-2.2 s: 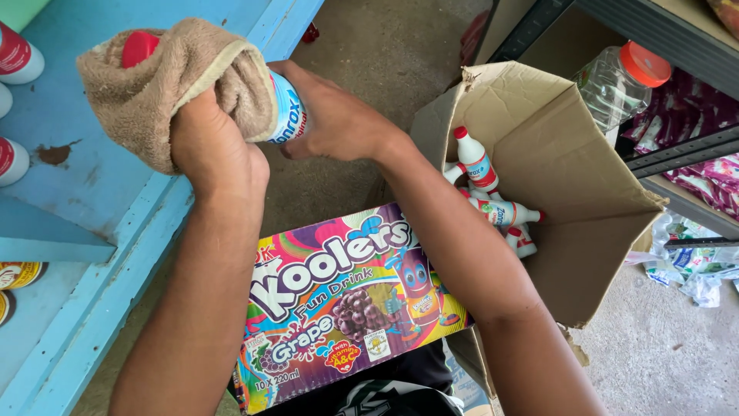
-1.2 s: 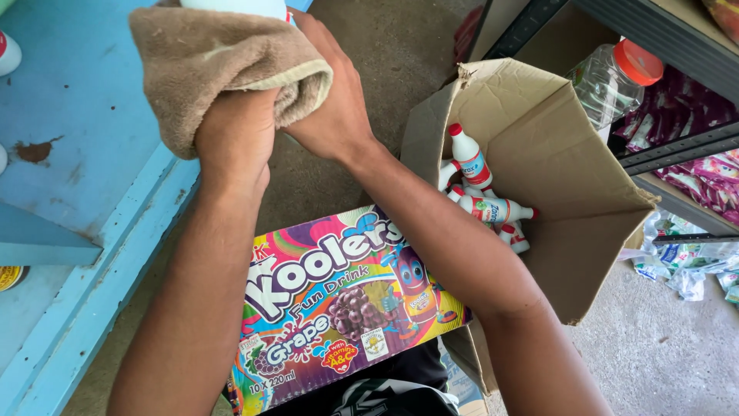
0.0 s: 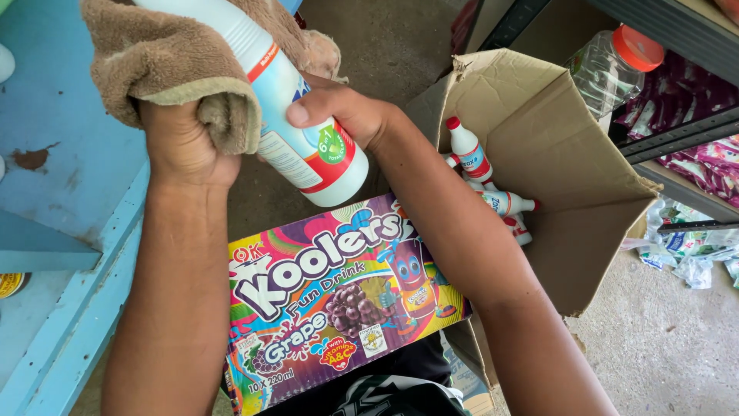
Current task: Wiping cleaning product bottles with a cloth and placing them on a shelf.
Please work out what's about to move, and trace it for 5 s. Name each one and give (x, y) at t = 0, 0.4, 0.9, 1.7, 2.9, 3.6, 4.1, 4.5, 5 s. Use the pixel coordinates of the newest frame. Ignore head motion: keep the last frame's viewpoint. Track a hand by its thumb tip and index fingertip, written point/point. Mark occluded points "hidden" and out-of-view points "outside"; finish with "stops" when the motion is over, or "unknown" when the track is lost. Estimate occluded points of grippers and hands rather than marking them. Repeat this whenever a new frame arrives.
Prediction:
brown cloth with stars: (167, 64) (174, 55) (111, 73) (232, 63) (195, 112) (191, 165) (183, 162) (189, 170) (179, 184)
white Zonrox bleach bottle: (283, 104) (275, 100) (277, 59) (299, 24) (48, 90) outside outside outside outside
left hand: (199, 65)/(203, 40) (217, 53)/(209, 33) (174, 50)/(165, 18) (258, 125)/(258, 102) (3, 7)/outside outside (73, 118)/outside (43, 140)/outside (8, 132)/outside
right hand: (298, 116)/(247, 94) (270, 129)/(234, 86) (267, 74)/(246, 44) (290, 35)/(278, 34) (175, 109)/(185, 68) (88, 150)/(80, 96) (109, 154)/(62, 100) (136, 155)/(105, 107) (142, 158)/(125, 129)

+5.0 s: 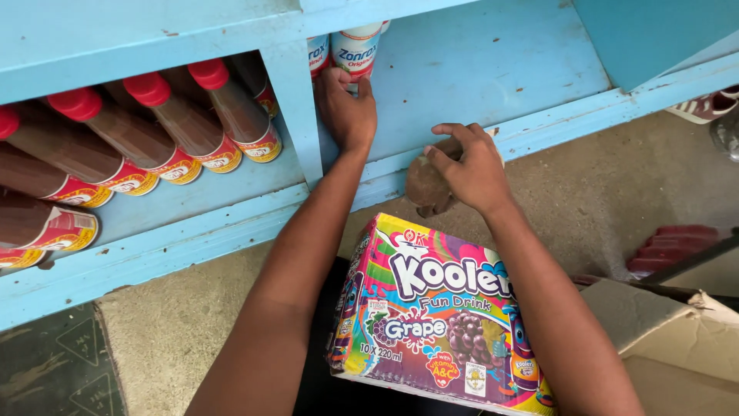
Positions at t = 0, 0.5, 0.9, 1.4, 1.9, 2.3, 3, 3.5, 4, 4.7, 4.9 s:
brown cloth with stars: (430, 183) (431, 187) (433, 186) (433, 188) (440, 192) (471, 193) (500, 199) (515, 231) (478, 253) (558, 214) (554, 217)
white Zonrox bleach bottle: (356, 49) (345, 43) (346, 43) (343, 40) (344, 40) (350, 31) (368, 54) stops
Koolers grape drink box: (439, 314) (439, 314) (439, 314) (439, 314) (439, 314) (439, 314) (463, 353) (460, 385) (457, 409) stops
left hand: (366, 79)/(348, 80) (358, 71)/(351, 87) (358, 73)/(350, 90) (356, 75)/(349, 86) (357, 75)/(350, 87) (373, 83)/(364, 93) (438, 268)/(447, 243) (415, 335)/(435, 295) (430, 289)/(436, 281) (545, 216)/(568, 193) (536, 227)/(549, 202)
right hand: (430, 152)/(437, 129) (436, 157)/(441, 139) (436, 157)/(442, 139) (438, 160)/(443, 143) (443, 164)/(448, 147) (474, 165)/(482, 150) (495, 178)/(505, 163) (455, 256)/(456, 230) (463, 241)/(463, 220) (554, 211)/(573, 201) (556, 211)/(570, 199)

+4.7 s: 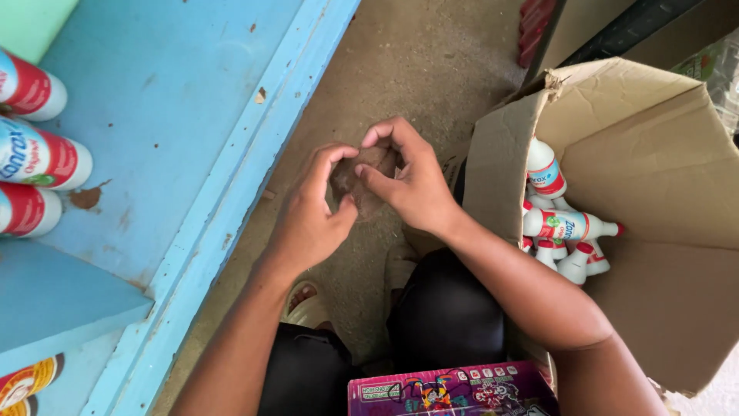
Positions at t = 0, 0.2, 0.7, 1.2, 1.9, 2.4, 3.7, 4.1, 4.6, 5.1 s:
brown cloth with stars: (364, 176) (365, 179) (349, 154) (349, 153) (324, 173) (349, 170) (303, 176) (310, 185) (292, 201) (278, 185)
left hand: (353, 191)/(351, 149) (361, 201)/(349, 165) (362, 176)/(352, 158) (339, 169)/(317, 133) (329, 193)/(320, 157) (346, 214)/(346, 182) (286, 187)/(298, 178) (293, 173)/(319, 158) (244, 163)/(309, 149) (232, 175)/(284, 166)
right hand: (360, 174)/(367, 147) (360, 174)/(359, 153) (370, 166)/(357, 155) (360, 153)/(359, 138) (358, 146)/(363, 142) (389, 123)/(385, 104) (322, 196)/(322, 174) (312, 262)/(297, 215) (529, 151)/(526, 149) (590, 165)/(585, 169)

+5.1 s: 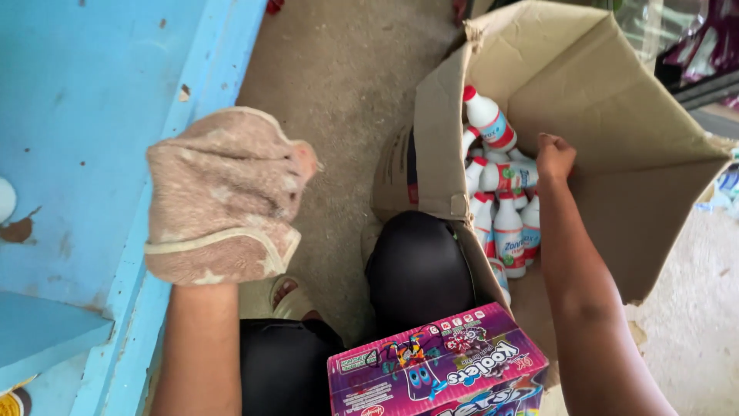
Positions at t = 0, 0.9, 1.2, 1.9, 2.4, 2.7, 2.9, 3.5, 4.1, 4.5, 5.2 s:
brown cloth with stars: (225, 196) (225, 203) (218, 195) (197, 217) (295, 215) (304, 210) (296, 223) (282, 222) (272, 221) (224, 201) (174, 203)
white Zonrox bleach bottle: (490, 120) (471, 130) (477, 147) (247, 250) (253, 240) (314, 248) (311, 224) (329, 227) (294, 260) (257, 227) (230, 216)
left hand: (173, 193)/(229, 176) (157, 139)/(198, 117) (166, 175)/(191, 148) (293, 224)/(278, 184) (303, 206)/(294, 187) (301, 203)/(293, 186) (293, 201)/(286, 184) (261, 222)/(260, 206) (210, 189)/(211, 175) (179, 179)/(183, 166) (133, 178)/(151, 167)
right hand: (543, 133)/(539, 138) (471, 150)/(490, 118) (480, 156)/(505, 123) (298, 205)/(299, 165) (304, 235)/(299, 178) (334, 231)/(298, 200) (340, 219)/(302, 204) (333, 228)/(298, 215) (315, 248)/(285, 226) (307, 246)/(282, 206) (285, 260)/(267, 199)

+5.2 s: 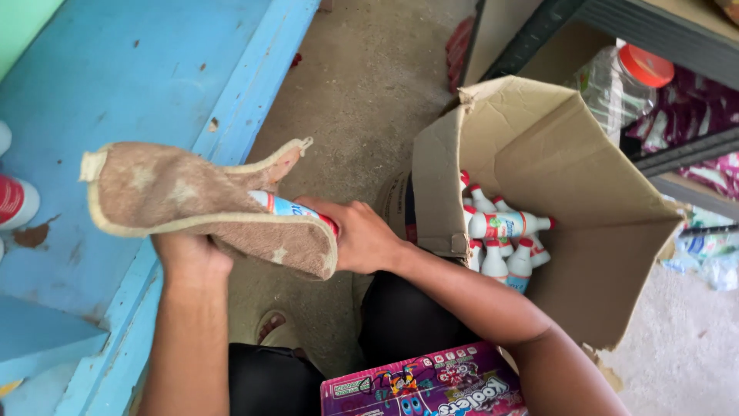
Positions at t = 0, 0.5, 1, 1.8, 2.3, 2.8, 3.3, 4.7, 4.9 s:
brown cloth with stars: (202, 202) (195, 230) (245, 188) (233, 215) (259, 239) (224, 201) (230, 209) (220, 212) (218, 224)
white Zonrox bleach bottle: (277, 208) (281, 213) (301, 193) (285, 199) (307, 226) (293, 201) (293, 211) (305, 210) (316, 220)
left hand: (170, 175)/(185, 167) (158, 146)/(188, 151) (253, 216)/(283, 209) (227, 191)/(249, 180) (223, 185)/(275, 175) (227, 175)/(253, 166) (210, 173)/(225, 165) (215, 176)/(223, 161) (227, 183)/(223, 167)
right hand: (306, 262)/(292, 203) (321, 268)/(299, 205) (314, 239)/(308, 186) (311, 264)/(292, 220) (358, 261)/(312, 251) (316, 257)/(304, 199) (324, 258)/(297, 226) (317, 246)/(311, 189) (314, 246)/(309, 195)

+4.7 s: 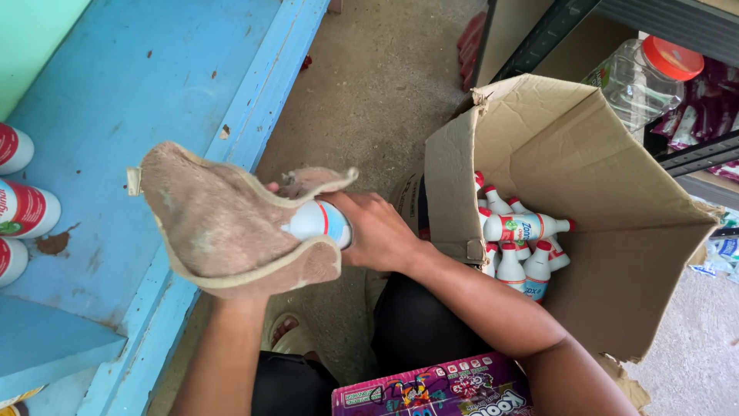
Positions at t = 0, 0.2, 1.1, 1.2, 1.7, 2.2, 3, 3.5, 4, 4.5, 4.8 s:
brown cloth with stars: (231, 225) (230, 236) (251, 210) (245, 209) (220, 222) (298, 223) (290, 215) (288, 215) (298, 198) (308, 219) (300, 227)
white Zonrox bleach bottle: (314, 222) (325, 231) (317, 205) (310, 206) (307, 206) (323, 238) (326, 248) (322, 247) (348, 172) (320, 194) (325, 229)
left hand: (226, 191)/(234, 174) (238, 196)/(235, 180) (228, 216)/(217, 198) (219, 213)/(213, 188) (269, 181)/(261, 171) (304, 231)/(291, 194) (292, 210)/(285, 188) (284, 221)/(290, 186) (332, 219)/(296, 162) (334, 222)/(298, 167) (317, 223)/(308, 185)
right hand: (326, 258)/(320, 201) (323, 258)/(318, 207) (322, 259)/(310, 209) (314, 269)/(307, 211) (314, 269)/(313, 205) (342, 293)/(311, 242) (327, 301)/(308, 245) (336, 299)/(304, 261) (329, 221)/(335, 170) (321, 253)/(317, 184) (343, 284)/(308, 244)

